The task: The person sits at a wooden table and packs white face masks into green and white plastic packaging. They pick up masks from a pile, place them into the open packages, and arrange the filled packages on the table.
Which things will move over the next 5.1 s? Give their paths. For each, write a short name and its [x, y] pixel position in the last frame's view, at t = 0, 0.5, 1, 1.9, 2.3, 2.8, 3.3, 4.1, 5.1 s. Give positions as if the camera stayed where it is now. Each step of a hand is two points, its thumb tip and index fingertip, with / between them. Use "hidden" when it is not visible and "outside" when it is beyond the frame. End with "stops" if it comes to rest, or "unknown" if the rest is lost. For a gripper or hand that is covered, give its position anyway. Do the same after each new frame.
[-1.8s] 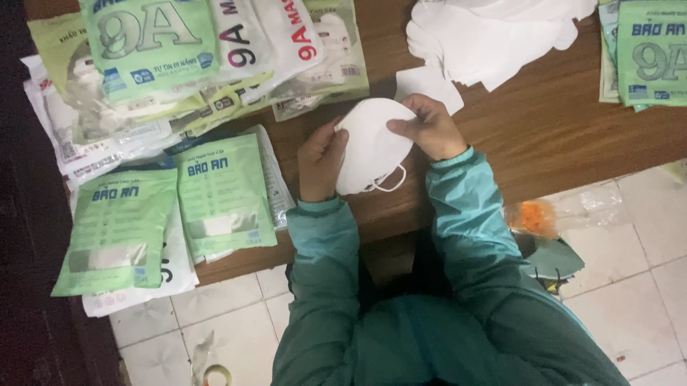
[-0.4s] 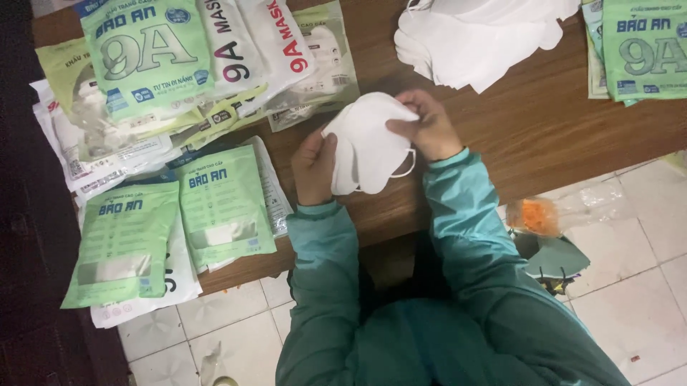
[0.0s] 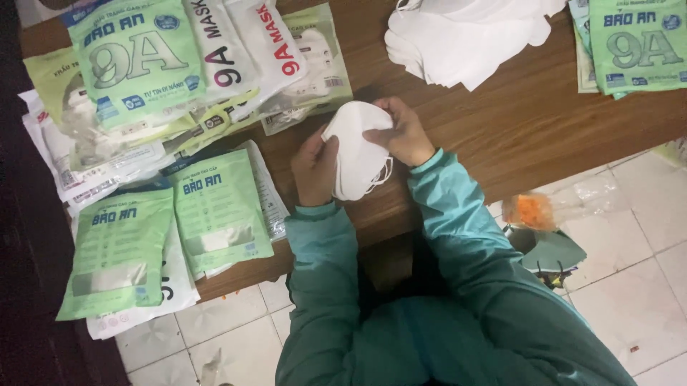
stack of white face masks: [362, 149] [355, 145] [355, 147] [345, 141] [355, 140] [356, 144] [347, 142] [364, 148] [364, 148]
pile of loose white face masks: [467, 38] [466, 23] [468, 14] [456, 40] [455, 52] stops
white face mask: hidden hidden hidden [458, 84] [463, 84] [460, 87] [377, 125] [368, 146] hidden
left hand: [333, 136]/[327, 126] [327, 138]/[323, 123] [328, 137]/[325, 123] [317, 135]/[310, 121] [326, 136]/[319, 122] [331, 136]/[327, 123] [325, 133]/[322, 122] [340, 139]/[330, 121] [344, 142]/[348, 127]
right hand: [362, 131]/[372, 106] [502, 26]/outside [515, 3]/outside [475, 46]/[482, 31] [454, 87]/[513, 46] [482, 65]/[489, 65] [402, 105]/[411, 100] [381, 118]/[391, 100] [476, 76]/[504, 50]

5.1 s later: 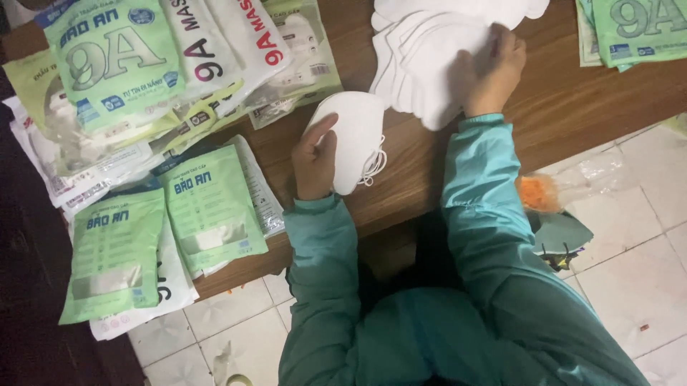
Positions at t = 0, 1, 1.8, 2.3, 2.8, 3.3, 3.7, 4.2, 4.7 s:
stack of white face masks: [352, 139] [346, 144] [360, 138] [339, 123] [353, 142] [345, 152] [345, 146] [337, 149] [350, 149]
white face mask: [445, 77] [390, 124] [361, 139] hidden hidden hidden hidden hidden hidden
white face mask: hidden hidden [427, 77] [427, 77] [427, 77] [427, 77] [411, 96] [341, 155] [337, 154]
left hand: [331, 134]/[335, 118] [325, 127]/[331, 118] [334, 129]/[337, 134] [320, 110]/[313, 111] [333, 122]/[330, 124] [321, 135]/[320, 153] [317, 131]/[321, 121] [314, 132]/[329, 150] [317, 139]/[337, 149]
right hand: [467, 56]/[495, 27] [407, 90]/[409, 83] [330, 140]/[323, 134] [465, 144]/[456, 139] [409, 117]/[394, 112] [413, 62]/[418, 41] [439, 74]/[443, 50] [375, 124]/[376, 112] [366, 123]/[369, 116]

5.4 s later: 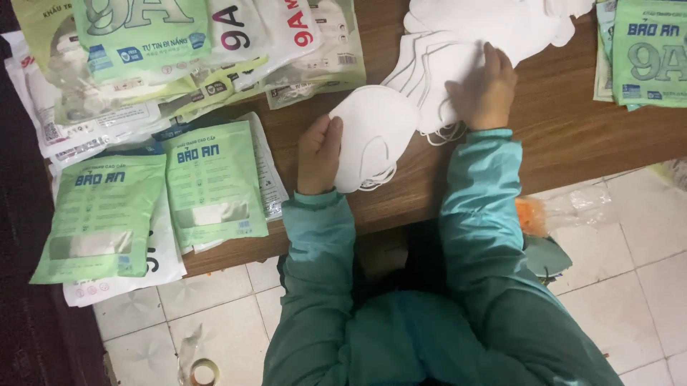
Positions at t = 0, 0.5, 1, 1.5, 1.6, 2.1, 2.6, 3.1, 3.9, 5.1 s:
white face mask: [453, 84] [450, 89] [399, 133] [378, 141] [376, 141] hidden hidden hidden hidden hidden
white face mask: hidden hidden hidden [456, 74] [456, 74] [448, 84] [448, 86] [448, 87] [435, 115] hidden
left hand: [338, 120]/[344, 135] [340, 122]/[345, 139] [344, 122]/[338, 145] [346, 124]/[356, 121] [347, 124]/[356, 120] [345, 122]/[349, 136] [345, 122]/[354, 117] stops
right hand: [446, 82]/[486, 46] [479, 70]/[486, 62] [423, 96]/[433, 93] [392, 105]/[401, 101] [396, 99]/[404, 98] [456, 88]/[483, 59] [475, 85]/[485, 65] [475, 69]/[483, 57] [466, 78]/[470, 78] [461, 82]/[481, 59]

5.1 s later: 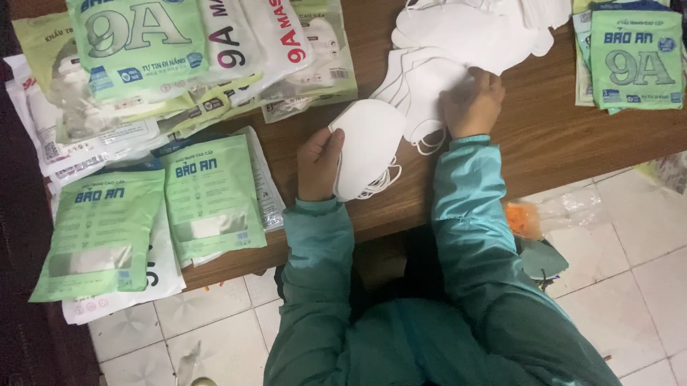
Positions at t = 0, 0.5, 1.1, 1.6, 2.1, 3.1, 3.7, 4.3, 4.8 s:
white face mask: [435, 96] [417, 108] [370, 146] hidden hidden hidden hidden hidden hidden
white face mask: hidden hidden [429, 85] [429, 85] [431, 89] [370, 155] hidden hidden hidden
white face mask: hidden hidden hidden hidden hidden [421, 84] [449, 77] [394, 137] [363, 144]
left hand: [340, 132]/[347, 125] [333, 131]/[342, 130] [337, 133]/[343, 129] [332, 131]/[339, 126] [335, 132]/[340, 140] [342, 135]/[345, 130] [341, 137]/[344, 127] [324, 130]/[334, 123] [322, 130]/[334, 122]
right hand: [450, 91]/[468, 69] [446, 88]/[456, 88] [390, 109]/[396, 106] [434, 91]/[441, 81] [451, 94]/[469, 72] [424, 92]/[431, 82] [482, 70]/[487, 72] [405, 103]/[404, 103] [379, 111]/[382, 111]

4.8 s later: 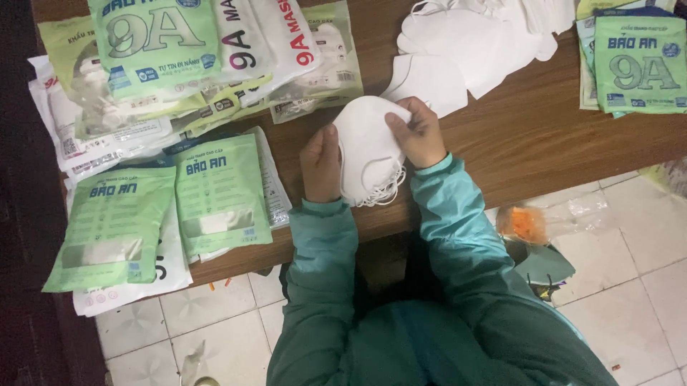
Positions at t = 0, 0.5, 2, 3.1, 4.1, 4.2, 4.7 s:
stack of white face masks: [370, 152] [358, 148] [353, 148] [371, 155] [357, 150] stops
white face mask: [370, 145] [341, 135] [332, 134] hidden hidden hidden hidden
white face mask: [435, 84] [435, 84] [435, 84] [375, 144] hidden hidden hidden
white face mask: hidden hidden hidden [416, 81] [418, 88] [420, 87] [436, 95]
left hand: [331, 130]/[342, 122] [310, 130]/[310, 126] [298, 131]/[306, 125] [332, 134]/[338, 128] [313, 131]/[321, 124] [314, 130]/[319, 124] [319, 131]/[323, 125]
right hand: [387, 112]/[390, 112] [407, 123]/[410, 119] [417, 104]/[419, 97] [398, 114]/[403, 112] [421, 98]/[461, 67] [437, 89]/[457, 73] [467, 83]/[469, 80]

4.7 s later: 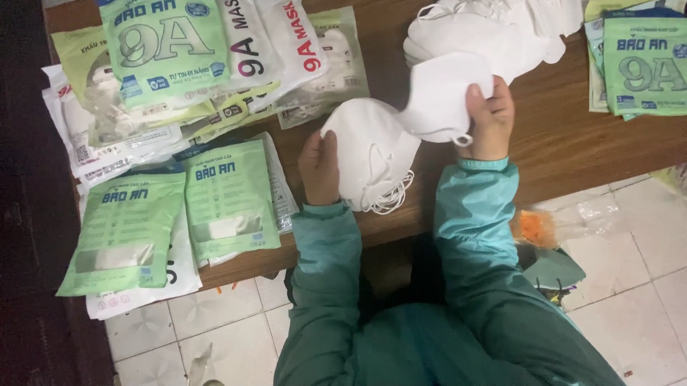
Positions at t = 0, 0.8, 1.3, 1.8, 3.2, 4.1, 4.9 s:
stack of white face masks: [370, 154] [377, 154] [371, 153] [367, 153] [370, 150] [384, 165] [372, 169]
pile of loose white face masks: [483, 38] [483, 38] [483, 38] [487, 39] [492, 50] stops
white face mask: [445, 96] [378, 145] hidden hidden hidden hidden hidden
left hand: [328, 134]/[332, 128] [344, 139]/[349, 131] [335, 136]/[336, 129] [330, 136]/[330, 125] [334, 133]/[336, 123] [360, 145]/[366, 135] [275, 154]/[305, 126]
right hand: [477, 84]/[479, 81] [397, 118]/[403, 114] [422, 101]/[421, 92] [500, 88]/[461, 46] [516, 39]/[511, 28] [385, 135]/[393, 128] [366, 182]/[359, 148]

